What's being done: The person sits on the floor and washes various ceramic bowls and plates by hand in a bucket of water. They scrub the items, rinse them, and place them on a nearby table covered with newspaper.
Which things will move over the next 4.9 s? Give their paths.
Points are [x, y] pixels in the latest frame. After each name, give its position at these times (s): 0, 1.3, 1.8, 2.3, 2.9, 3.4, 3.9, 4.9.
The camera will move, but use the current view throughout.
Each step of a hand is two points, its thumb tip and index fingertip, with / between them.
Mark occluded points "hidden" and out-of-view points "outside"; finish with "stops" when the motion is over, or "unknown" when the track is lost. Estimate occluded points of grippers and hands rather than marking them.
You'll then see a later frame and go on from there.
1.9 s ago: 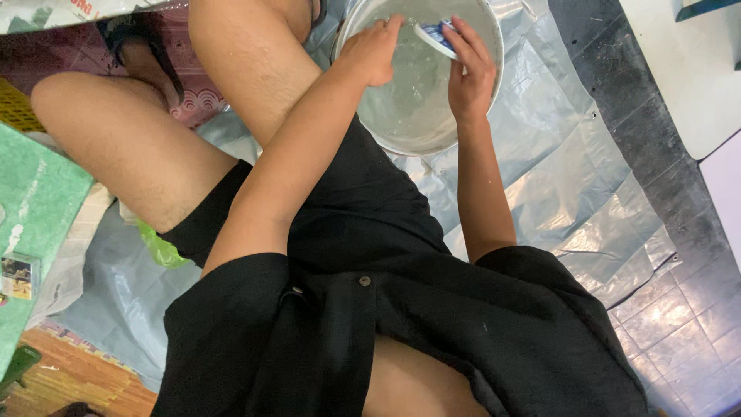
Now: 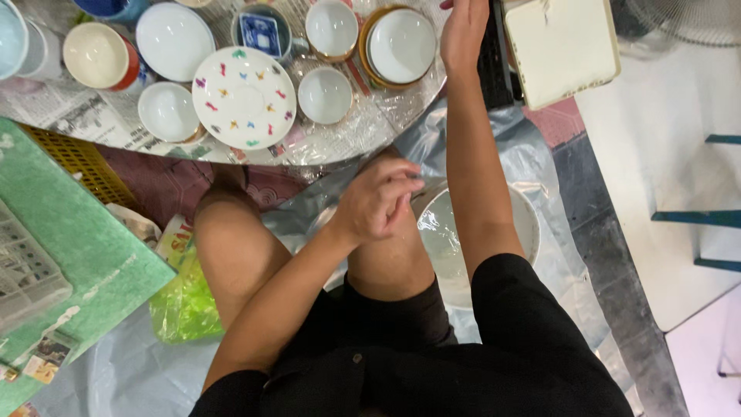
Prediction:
blue and white checkered cup: hidden [536, 310] [486, 252] [470, 246] [474, 235] [476, 222] [475, 257] [507, 284]
left hand: [407, 190]/[415, 179] [528, 355]/[583, 325] [496, 286]/[518, 252] [484, 262]/[503, 245] [477, 255]/[499, 247] [479, 256]/[500, 246] [468, 284]/[499, 249] [484, 303]/[503, 261]
right hand: outside [569, 306]/[548, 267] [460, 238]/[481, 222] [454, 234]/[443, 230] [477, 230]/[463, 228] [482, 233]/[489, 219] [476, 250]/[472, 232] [498, 306]/[492, 286]

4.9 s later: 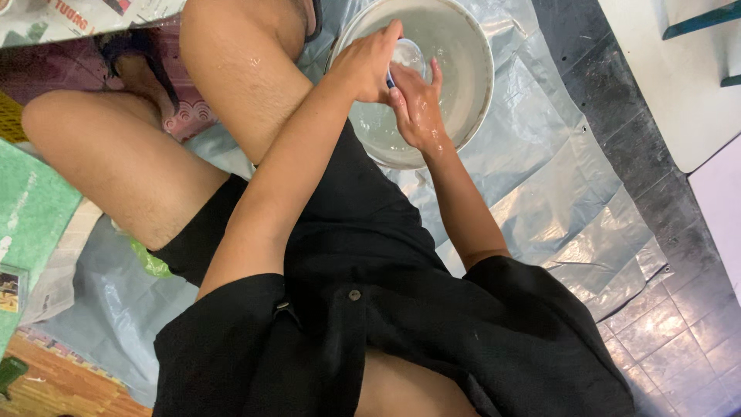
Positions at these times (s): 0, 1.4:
left hand: [394, 103]/[395, 36] [385, 84]/[416, 25]
right hand: [395, 86]/[389, 69] [405, 56]/[391, 44]

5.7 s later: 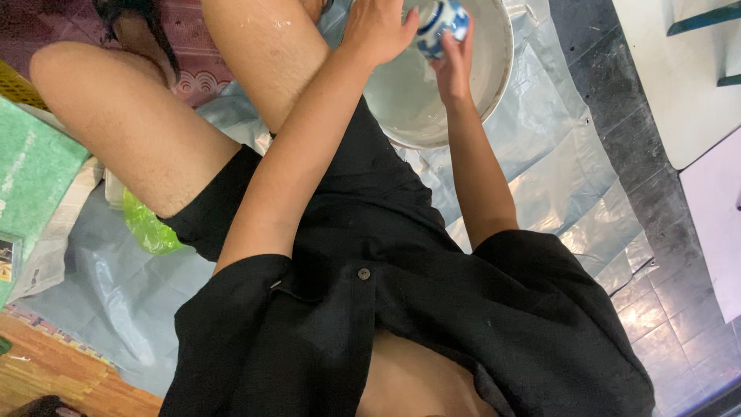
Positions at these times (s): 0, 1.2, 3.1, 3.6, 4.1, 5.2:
blue and white checkered cup: [442, 28] [444, 31] outside outside outside hidden
small white saucer: hidden hidden hidden outside hidden [435, 86]
left hand: [414, 12]/outside [455, 42]/outside outside outside outside [378, 24]/outside
right hand: [448, 34]/[450, 10] [469, 64]/[434, 39] outside unknown

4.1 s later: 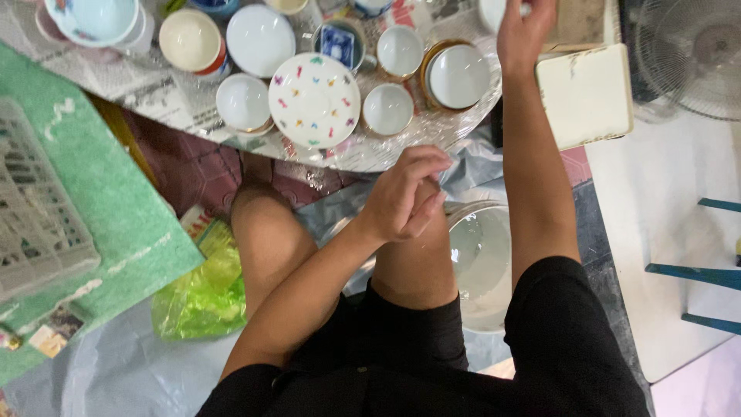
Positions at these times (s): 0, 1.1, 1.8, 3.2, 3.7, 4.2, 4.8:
small white saucer: hidden [501, 274] [465, 256] [491, 242] [474, 252] [510, 282] [514, 282]
left hand: [440, 193]/[441, 160] [547, 299]/[576, 277] [480, 257]/[487, 247] [467, 260]/[474, 243] [475, 260]/[475, 235] [506, 288]/[513, 263] [512, 286]/[514, 269]

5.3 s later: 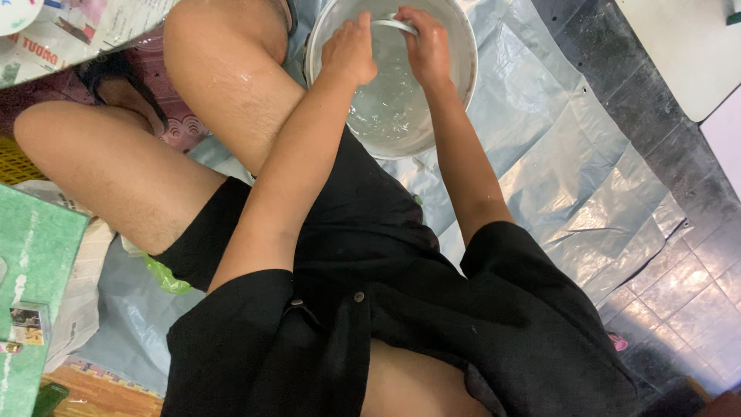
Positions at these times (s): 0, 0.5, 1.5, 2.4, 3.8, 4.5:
small white saucer: [394, 27] [384, 55] [408, 40] [419, 37] outside hidden
left hand: [369, 68]/[363, 24] [365, 65]/[359, 37] [396, 46]/[393, 24] [362, 72]/[365, 46] outside outside
right hand: [404, 34]/[401, 18] [395, 49]/[393, 40] [416, 43]/[417, 23] [426, 51]/[428, 38] outside unknown

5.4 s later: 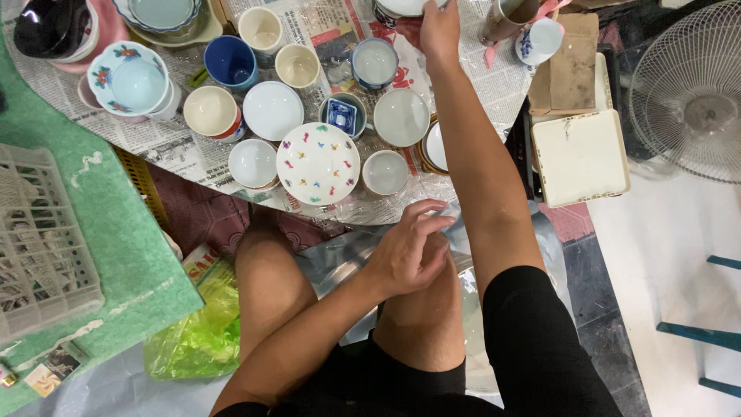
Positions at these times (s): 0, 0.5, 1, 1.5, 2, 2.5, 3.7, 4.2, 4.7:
large white bowl with dark rim and blue strokes: [408, 5] [433, 63] [531, 276] [553, 340] [483, 289] [460, 289] [501, 320] [511, 336] [514, 331]
left hand: [444, 247]/[446, 215] [429, 214]/[399, 163] [483, 297]/[474, 253] [528, 332]/[537, 303] [503, 320]/[510, 300] [499, 315]/[501, 293] [494, 313]/[493, 290] [494, 327]/[498, 304] [486, 314]/[488, 298]
right hand: outside [473, 93]/[472, 70] [541, 321]/[546, 297] [556, 351]/[556, 334] [499, 303]/[516, 291] [473, 305]/[479, 294] [505, 327]/[499, 318] [526, 348]/[518, 336] [530, 346]/[526, 336]

